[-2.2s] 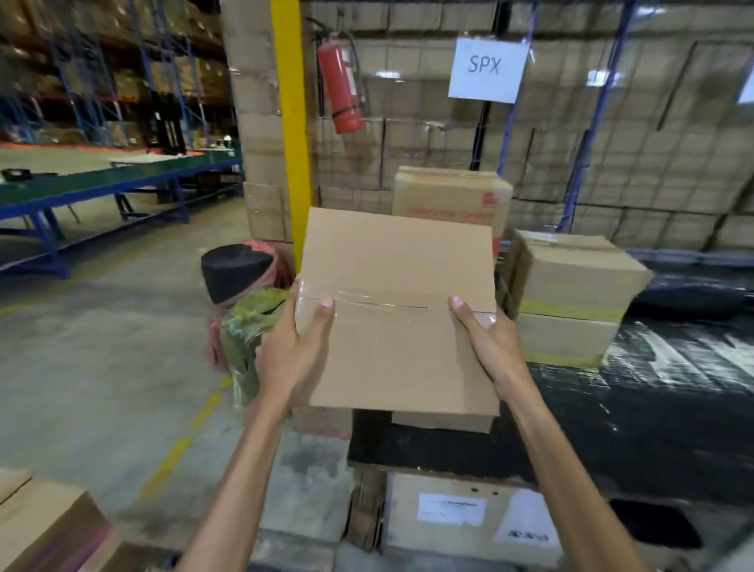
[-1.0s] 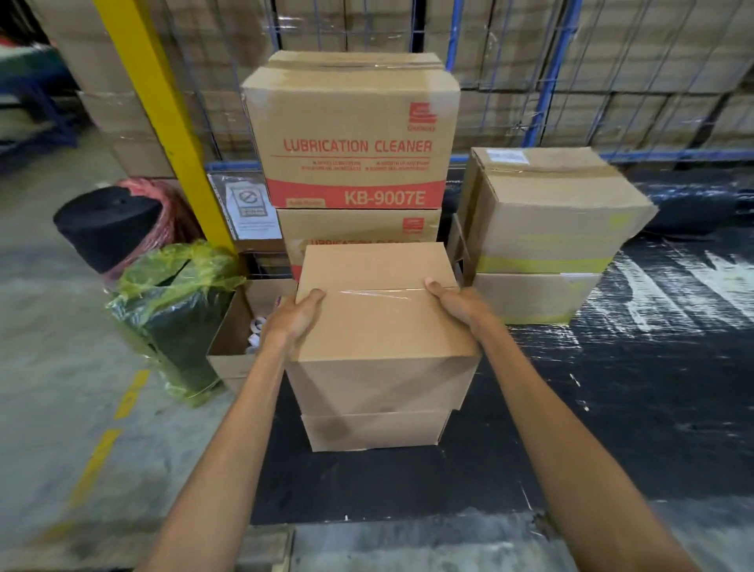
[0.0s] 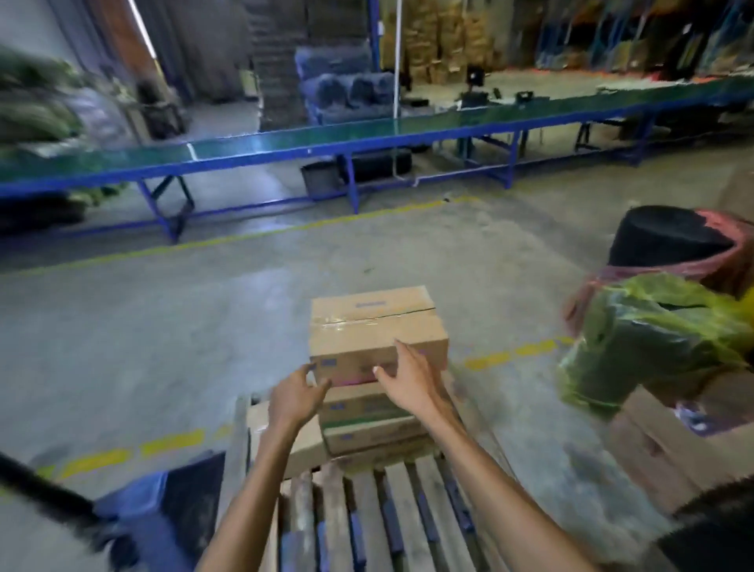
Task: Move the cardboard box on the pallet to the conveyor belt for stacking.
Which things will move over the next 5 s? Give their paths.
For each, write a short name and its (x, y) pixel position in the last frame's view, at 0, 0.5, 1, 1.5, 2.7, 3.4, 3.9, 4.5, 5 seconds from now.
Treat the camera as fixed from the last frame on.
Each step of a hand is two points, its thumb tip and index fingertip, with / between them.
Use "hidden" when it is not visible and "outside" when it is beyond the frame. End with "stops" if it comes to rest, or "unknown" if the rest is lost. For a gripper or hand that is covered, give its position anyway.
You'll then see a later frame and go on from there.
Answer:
plain cardboard box: (295, 446) (295, 446) (295, 446) (285, 453) (290, 415) outside outside outside outside
left hand: (331, 380)/(318, 366) (180, 454)/(170, 445) (209, 406)/(201, 406) (246, 424)/(238, 438) (217, 390)/(222, 391) outside outside outside outside
right hand: (377, 365)/(398, 338) (225, 434)/(241, 411) (252, 401)/(265, 391) (287, 411)/(304, 413) (282, 399)/(311, 418) unknown

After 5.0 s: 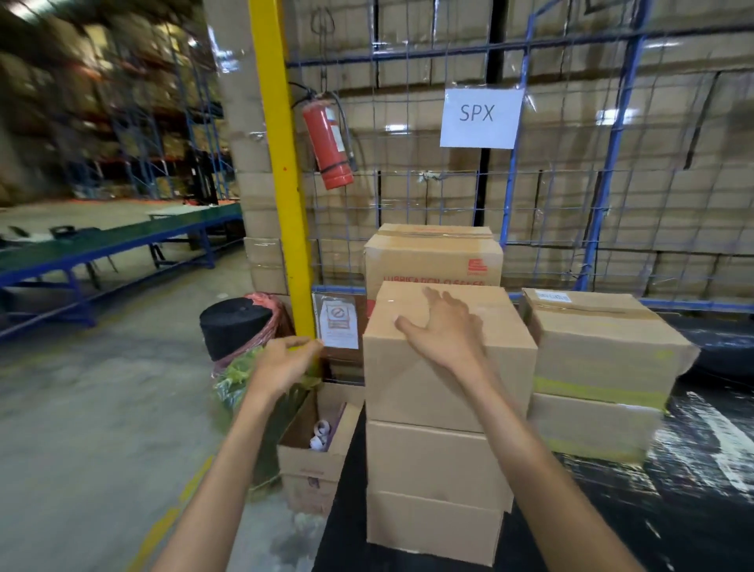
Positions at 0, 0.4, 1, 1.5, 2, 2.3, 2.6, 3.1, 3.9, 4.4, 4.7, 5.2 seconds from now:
Glodway box with pink stripe: outside outside outside outside outside outside outside outside outside outside (732, 505) (753, 503)
left hand: (324, 336)/(318, 342) outside outside outside outside outside outside outside outside (643, 522)/(611, 543) (610, 469)/(587, 496) (617, 488)/(583, 480)
right hand: (396, 315)/(425, 291) (65, 520)/(107, 455) outside outside outside outside outside outside outside outside outside outside

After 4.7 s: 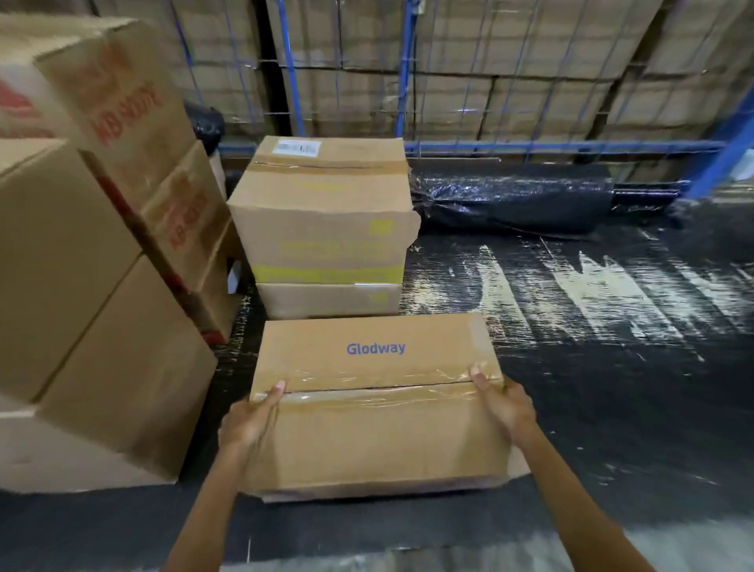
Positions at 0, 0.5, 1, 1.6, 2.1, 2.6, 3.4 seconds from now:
Glodway box with pink stripe: (379, 403) (391, 402) (390, 459) hidden hidden hidden hidden
left hand: (280, 379)/(268, 403) (274, 402)/(252, 394) outside unknown
right hand: (476, 365)/(489, 381) (450, 394)/(479, 368) outside outside outside outside outside

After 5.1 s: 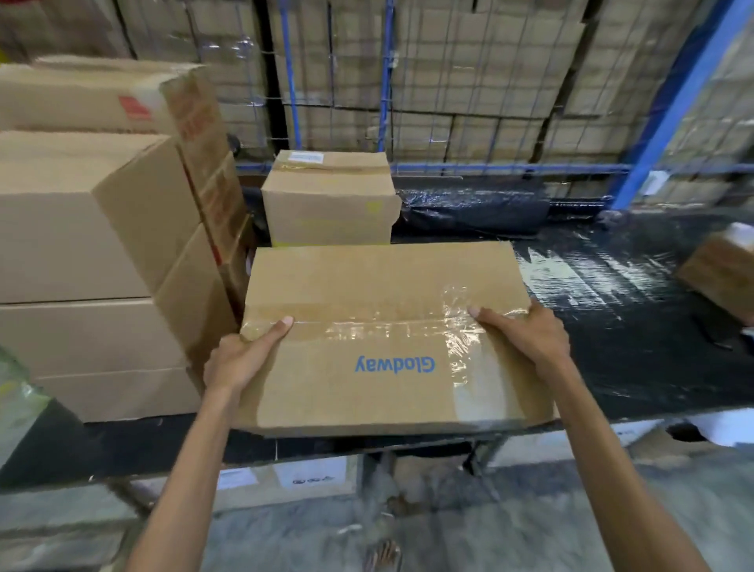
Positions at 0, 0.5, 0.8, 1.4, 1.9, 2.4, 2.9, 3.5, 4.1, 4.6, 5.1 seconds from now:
Glodway box with green stripe: (391, 336) (385, 286) (386, 292) (384, 319) stops
left hand: (289, 313)/(270, 340) (316, 253)/(285, 283) (315, 260)/(282, 287) (173, 403)/(145, 402) outside outside outside outside outside outside outside
right hand: (471, 308)/(507, 310) (441, 254)/(464, 264) (438, 258)/(465, 269) (257, 352)/(273, 308) outside outside outside outside outside outside outside

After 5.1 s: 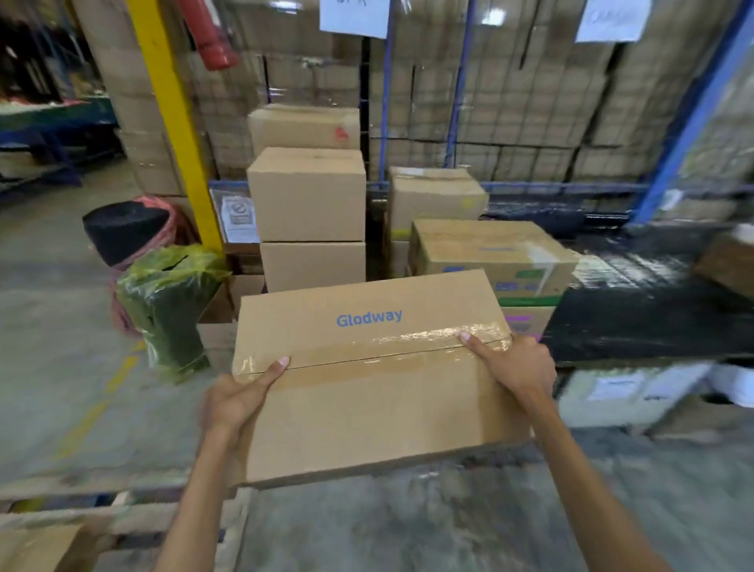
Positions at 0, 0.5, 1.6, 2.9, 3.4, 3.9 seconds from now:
Glodway box with brown stripe: (377, 377) (569, 253) (502, 217) hidden hidden hidden
left hand: (287, 353)/(269, 381) (531, 215)/(487, 240) (459, 173)/(433, 189) (63, 552)/(8, 571) outside outside
right hand: (466, 327)/(500, 351) (706, 214)/(712, 245) (569, 177)/(583, 183) (123, 454)/(109, 435) (0, 481)/outside outside/(7, 506)

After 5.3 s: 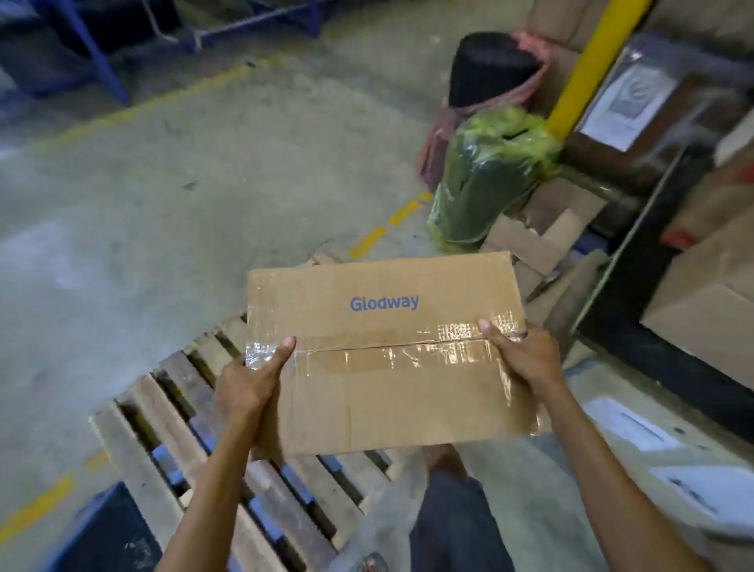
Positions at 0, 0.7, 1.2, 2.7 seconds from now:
Glodway box with yellow stripe: (389, 354) outside hidden outside
left hand: (290, 333)/(271, 366) outside unknown

